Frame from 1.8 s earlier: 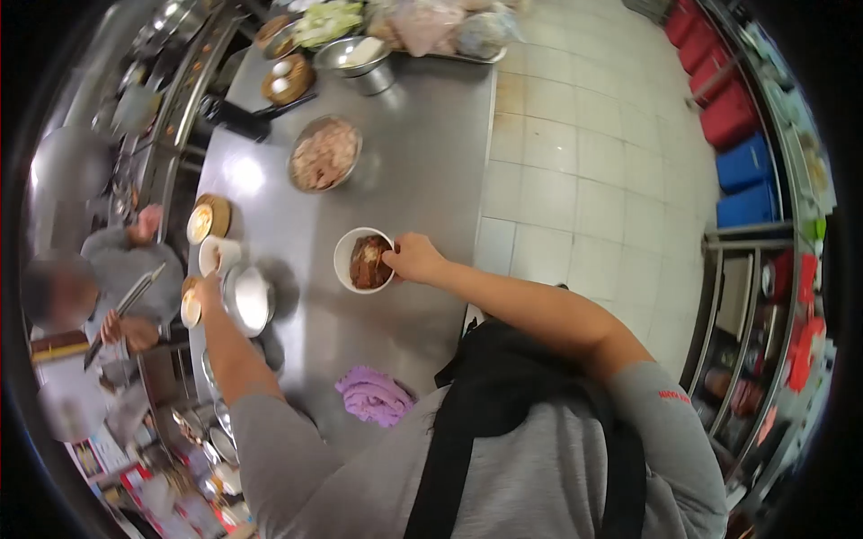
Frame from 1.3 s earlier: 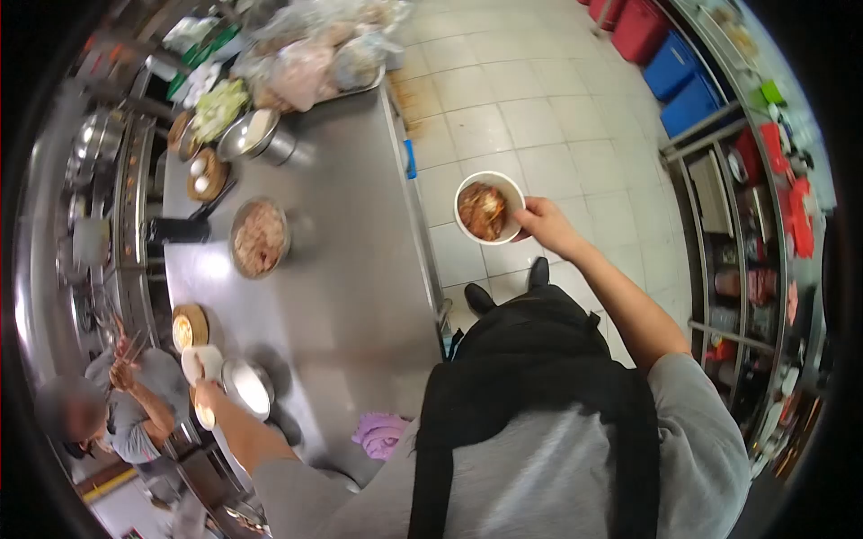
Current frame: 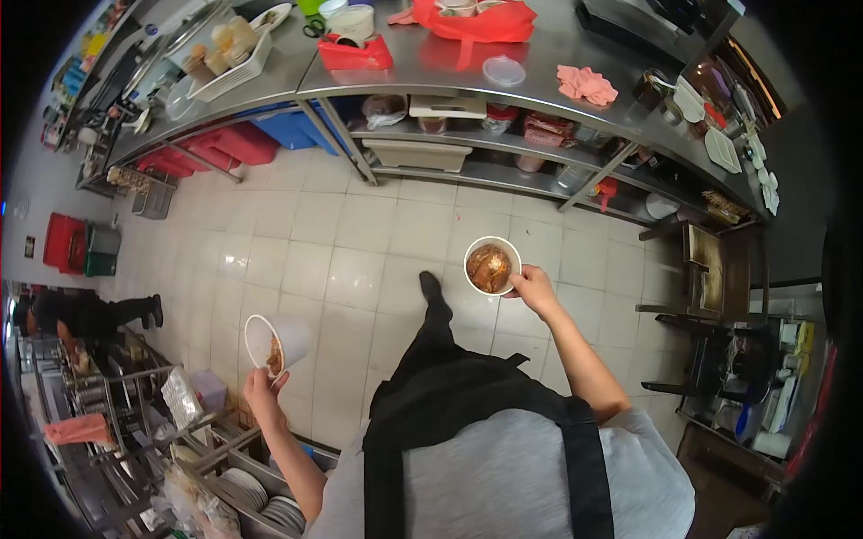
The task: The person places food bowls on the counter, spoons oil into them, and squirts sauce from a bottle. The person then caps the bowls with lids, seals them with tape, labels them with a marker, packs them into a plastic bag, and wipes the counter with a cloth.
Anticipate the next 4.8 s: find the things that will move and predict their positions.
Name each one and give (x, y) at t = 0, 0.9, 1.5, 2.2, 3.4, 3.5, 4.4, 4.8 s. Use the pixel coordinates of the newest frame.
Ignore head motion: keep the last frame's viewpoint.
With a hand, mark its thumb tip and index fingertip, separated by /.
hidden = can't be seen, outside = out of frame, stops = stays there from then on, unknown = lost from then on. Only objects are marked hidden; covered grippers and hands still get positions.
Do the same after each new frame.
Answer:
white paper bowl of braised meat: (492, 265) (474, 70) (460, 44) (557, 52) (549, 50) (550, 50) (548, 49) (539, 33)
white paper bowl of braised meat: (274, 344) (416, 46) stops
pink cloth: (585, 85) (585, 85) (583, 83) (582, 61) (579, 66) (577, 68) (569, 62) (573, 60)
left hand: (261, 370)/(270, 371) (404, 48)/(407, 56) (440, 51)/(439, 59) (540, 45)/(536, 46) (532, 42)/(524, 43) (530, 47)/(524, 49) (533, 36)/(529, 36) (521, 32)/(519, 35)
right hand: (511, 276)/(508, 284) (491, 73)/(489, 84) (572, 73)/(574, 71) (577, 34)/(576, 36) (552, 38)/(557, 38) (556, 41)/(561, 42) (554, 41)/(557, 41) (598, 47)/(601, 48)

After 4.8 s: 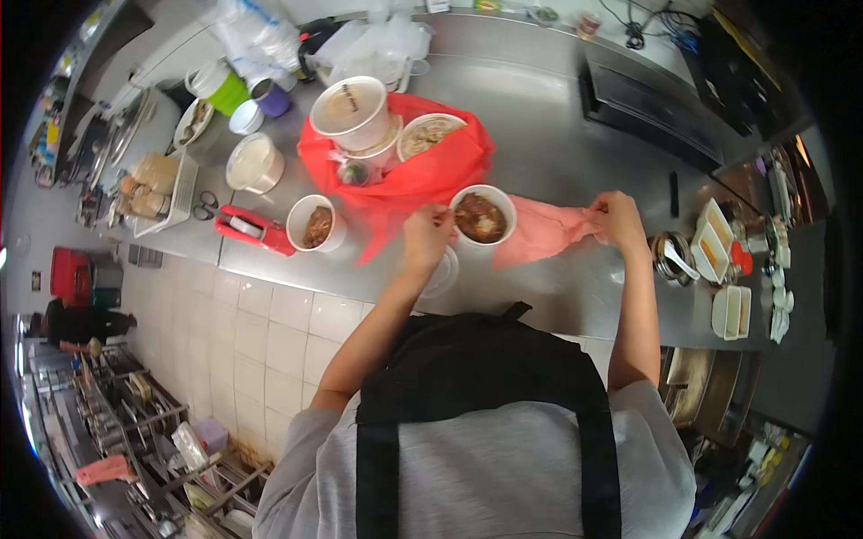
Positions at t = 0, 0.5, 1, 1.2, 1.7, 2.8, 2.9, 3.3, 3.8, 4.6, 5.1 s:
white paper bowl of braised meat: (483, 216) (492, 192) stops
white paper bowl of braised meat: (314, 224) (315, 225) (335, 251) (449, 265) (557, 227) (550, 207) (552, 206) (550, 206) (546, 206) (542, 231) (545, 249)
pink cloth: (543, 229) (538, 233) (540, 230) (562, 225) (616, 249) (590, 248) (591, 248) (607, 249) (608, 252) (592, 249) (596, 245)
left hand: (453, 215)/(450, 218) (292, 237)/(297, 251) (318, 270)/(326, 276) (417, 272)/(418, 280) (534, 231)/(524, 239) (526, 196)/(519, 199) (531, 196)/(526, 196) (526, 219)/(529, 213) (538, 233)/(539, 226) (517, 241)/(516, 229) (534, 221)/(529, 222)
right hand: (589, 217)/(594, 215) (550, 254)/(548, 249) (572, 198)/(568, 198) (625, 202)/(618, 201) (657, 235)/(652, 227) (589, 221)/(587, 216) (585, 223)/(583, 217) (578, 229)/(579, 220) (566, 247)/(565, 240) (614, 252)/(615, 250) (573, 197)/(572, 195)

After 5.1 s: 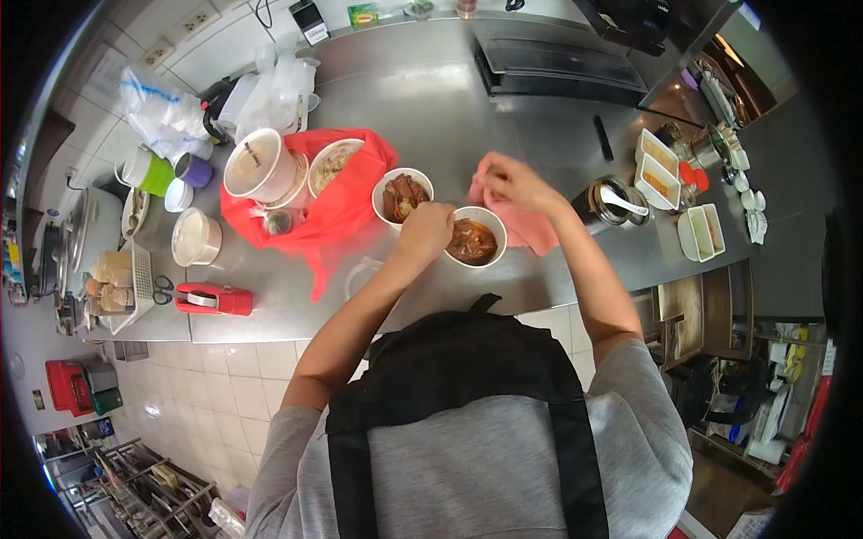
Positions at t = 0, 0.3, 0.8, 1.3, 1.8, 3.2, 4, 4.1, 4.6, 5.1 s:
white paper bowl of braised meat: (475, 237) (476, 238) (477, 240) (479, 239) (463, 234) (466, 211) stops
pink cloth: (519, 218) (525, 225) (527, 237) (529, 236) (522, 217) stops
white plastic spoon: (620, 201) (620, 201) (620, 201) (620, 201) (620, 201) (629, 193) (634, 204) (633, 201) (495, 181) (493, 180)
left hand: (452, 214)/(450, 217) (452, 213)/(449, 217) (465, 211)/(460, 210) (462, 210)/(458, 212) (429, 228)/(428, 222) (389, 287)/(387, 288) (393, 286)/(389, 285) (395, 286)/(390, 285) (393, 290)/(390, 290) (392, 294)/(387, 293)
right hand: (483, 178)/(483, 176) (470, 208)/(470, 201) (484, 206)/(484, 200) (478, 206)/(479, 200) (540, 203)/(540, 202) (652, 210)/(656, 206) (662, 218)/(656, 224) (663, 219)/(657, 225) (528, 182)/(531, 184) (531, 177)/(533, 181)

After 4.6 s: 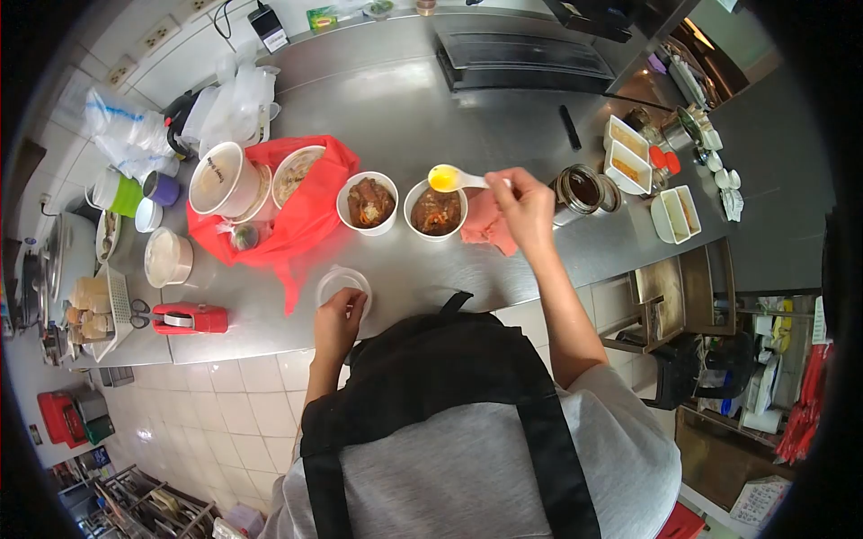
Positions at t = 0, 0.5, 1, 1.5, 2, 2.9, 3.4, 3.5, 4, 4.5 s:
white plastic spoon: (458, 179) (456, 179) (365, 190) (370, 181) (622, 159) (633, 121) (635, 112) (636, 109) stops
left hand: (363, 297)/(361, 297) (363, 301)/(358, 300) (356, 308)/(352, 308) (355, 323)/(351, 322) (397, 305)/(393, 305) (498, 277)/(493, 279) stops
right hand: (492, 178)/(495, 180) (494, 173)/(497, 177) (386, 188)/(392, 183) (400, 181)/(406, 181) (654, 186)/(646, 194) (655, 104)/(654, 104) (647, 105)/(648, 109) (648, 103)/(649, 107) (660, 104)/(661, 109) (658, 113)/(658, 120)

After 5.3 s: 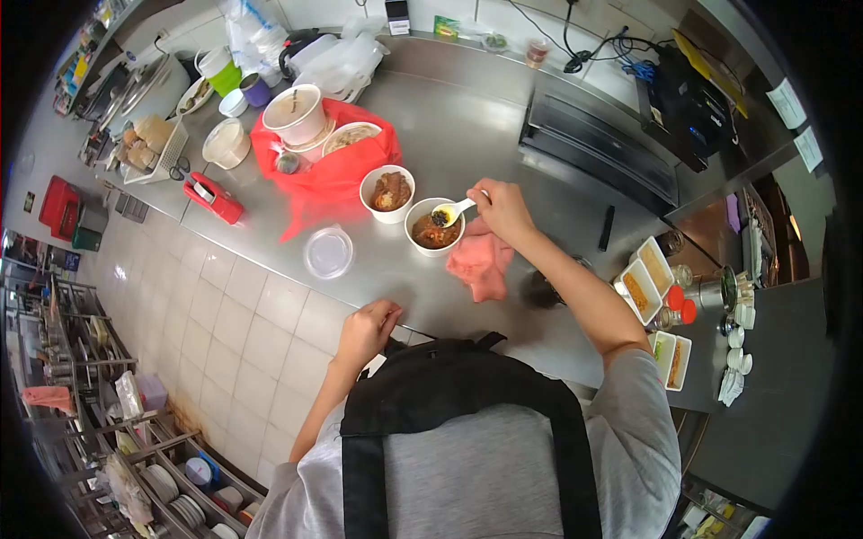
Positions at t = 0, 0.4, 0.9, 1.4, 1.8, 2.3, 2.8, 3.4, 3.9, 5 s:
white plastic spoon: (452, 210) (452, 210) (453, 215) (443, 178) (389, 177) (412, 169) (689, 236) hidden hidden hidden
squeeze bottle of brown sauce: hidden hidden hidden hidden hidden hidden hidden hidden (110, 173) (147, 143)
left hand: (399, 314)/(394, 312) (383, 310)/(379, 309) (383, 305)/(378, 304) unknown
right hand: (472, 191)/(477, 193) (470, 193)/(477, 197) (475, 195)/(479, 199) (469, 161)/(472, 166) (396, 162)/(406, 163) (440, 154)/(444, 161) (707, 240)/(707, 249) (670, 185)/(685, 192) (311, 91)/(324, 73) (154, 148)/(148, 131)

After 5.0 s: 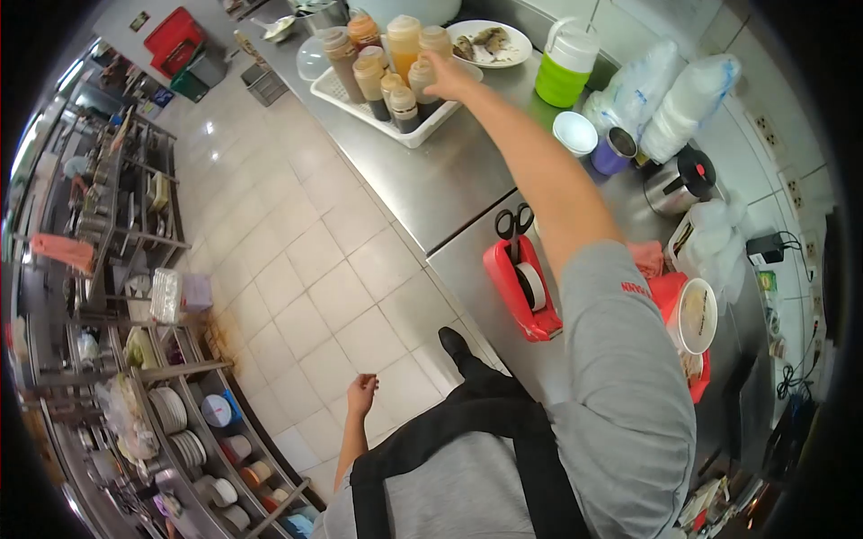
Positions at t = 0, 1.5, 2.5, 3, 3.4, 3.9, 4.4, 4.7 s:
squeeze bottle of brown sauce: (425, 81) (666, 488) (673, 508) (681, 505) (721, 468) (715, 459) stops
clear round plastic lid: (605, 434) (605, 434) (605, 434) (606, 434) (630, 457) (632, 466) (666, 440) (668, 447)
left hand: (374, 380)/(376, 379) (433, 391)/(431, 386) (590, 467)/(597, 464) (592, 460)/(599, 458) (634, 465)/(632, 461) (635, 464)/(632, 464) (649, 464)/(656, 449) (665, 464)/(680, 444)
right hand: (423, 92)/(422, 54) (654, 478)/(675, 470) (661, 505)/(679, 498) (674, 502)/(688, 494) (718, 459)/(727, 463) (649, 491)/(656, 484) (688, 456)/(688, 449) (688, 455)/(687, 451)

